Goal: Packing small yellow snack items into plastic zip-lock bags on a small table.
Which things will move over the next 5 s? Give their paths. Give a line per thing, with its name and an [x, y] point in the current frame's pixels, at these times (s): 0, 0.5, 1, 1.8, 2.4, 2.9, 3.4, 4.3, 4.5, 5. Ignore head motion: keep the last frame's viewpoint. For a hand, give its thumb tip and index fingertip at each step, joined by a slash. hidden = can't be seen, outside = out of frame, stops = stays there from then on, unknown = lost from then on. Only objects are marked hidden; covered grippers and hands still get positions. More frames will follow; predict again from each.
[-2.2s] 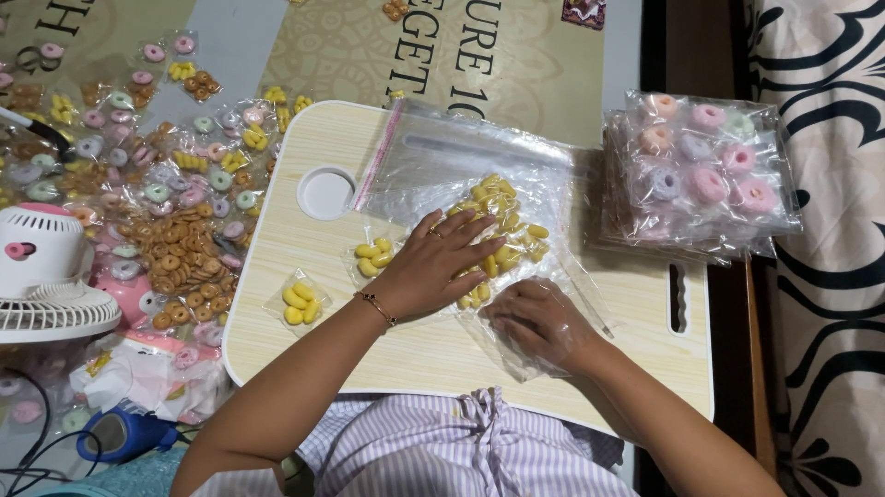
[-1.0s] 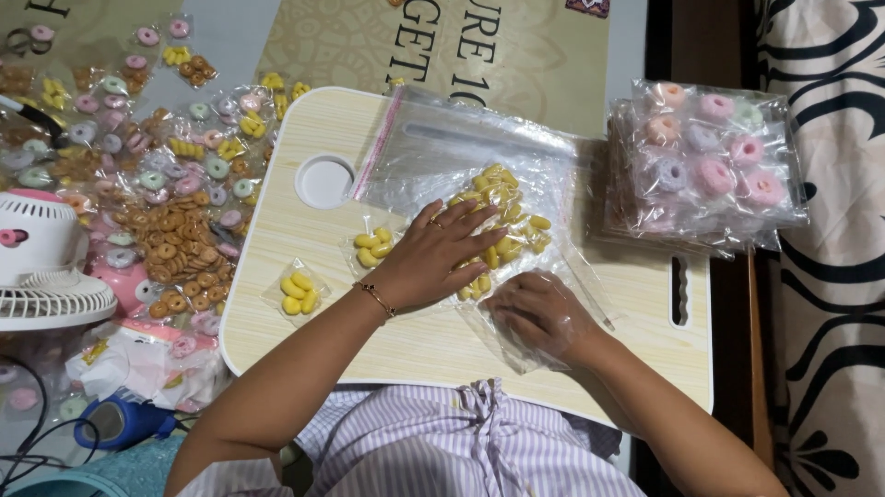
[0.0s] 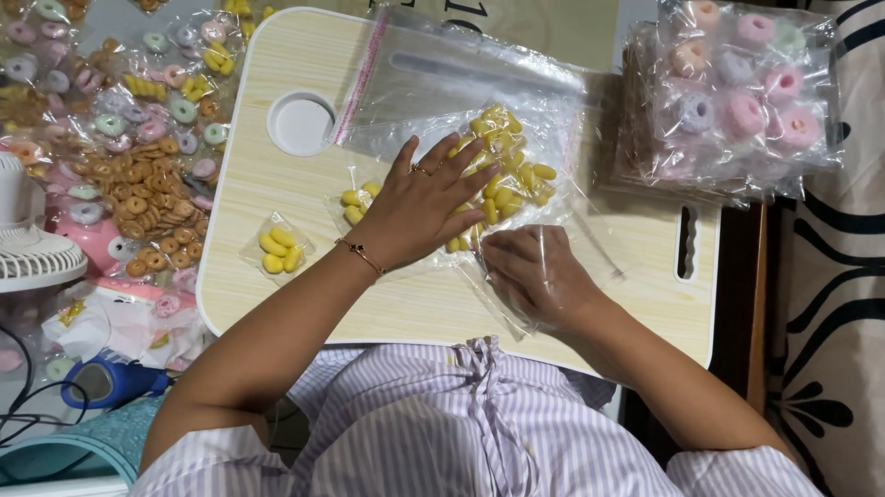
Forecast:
small clear packet of yellow snacks: [279, 250] [279, 250] [279, 250] [279, 250] [279, 250] [498, 249] [513, 240] [522, 244] [534, 241] [511, 224]
left hand: [483, 217]/[497, 170] [491, 228]/[510, 186] [492, 229]/[513, 188] [494, 225]/[517, 172] [275, 265]/[243, 216] [492, 273]/[488, 236] [508, 254]/[512, 224] [513, 257]/[513, 227] [505, 244]/[498, 217] [505, 235]/[495, 236]
right hand: [492, 278]/[478, 250] [511, 261]/[506, 233] [498, 258]/[515, 191] [574, 321]/[536, 281] [731, 280]/[698, 285] [583, 255]/[573, 219] [529, 257]/[534, 222] [536, 257]/[537, 232] [546, 253]/[554, 229] [552, 238]/[536, 229]

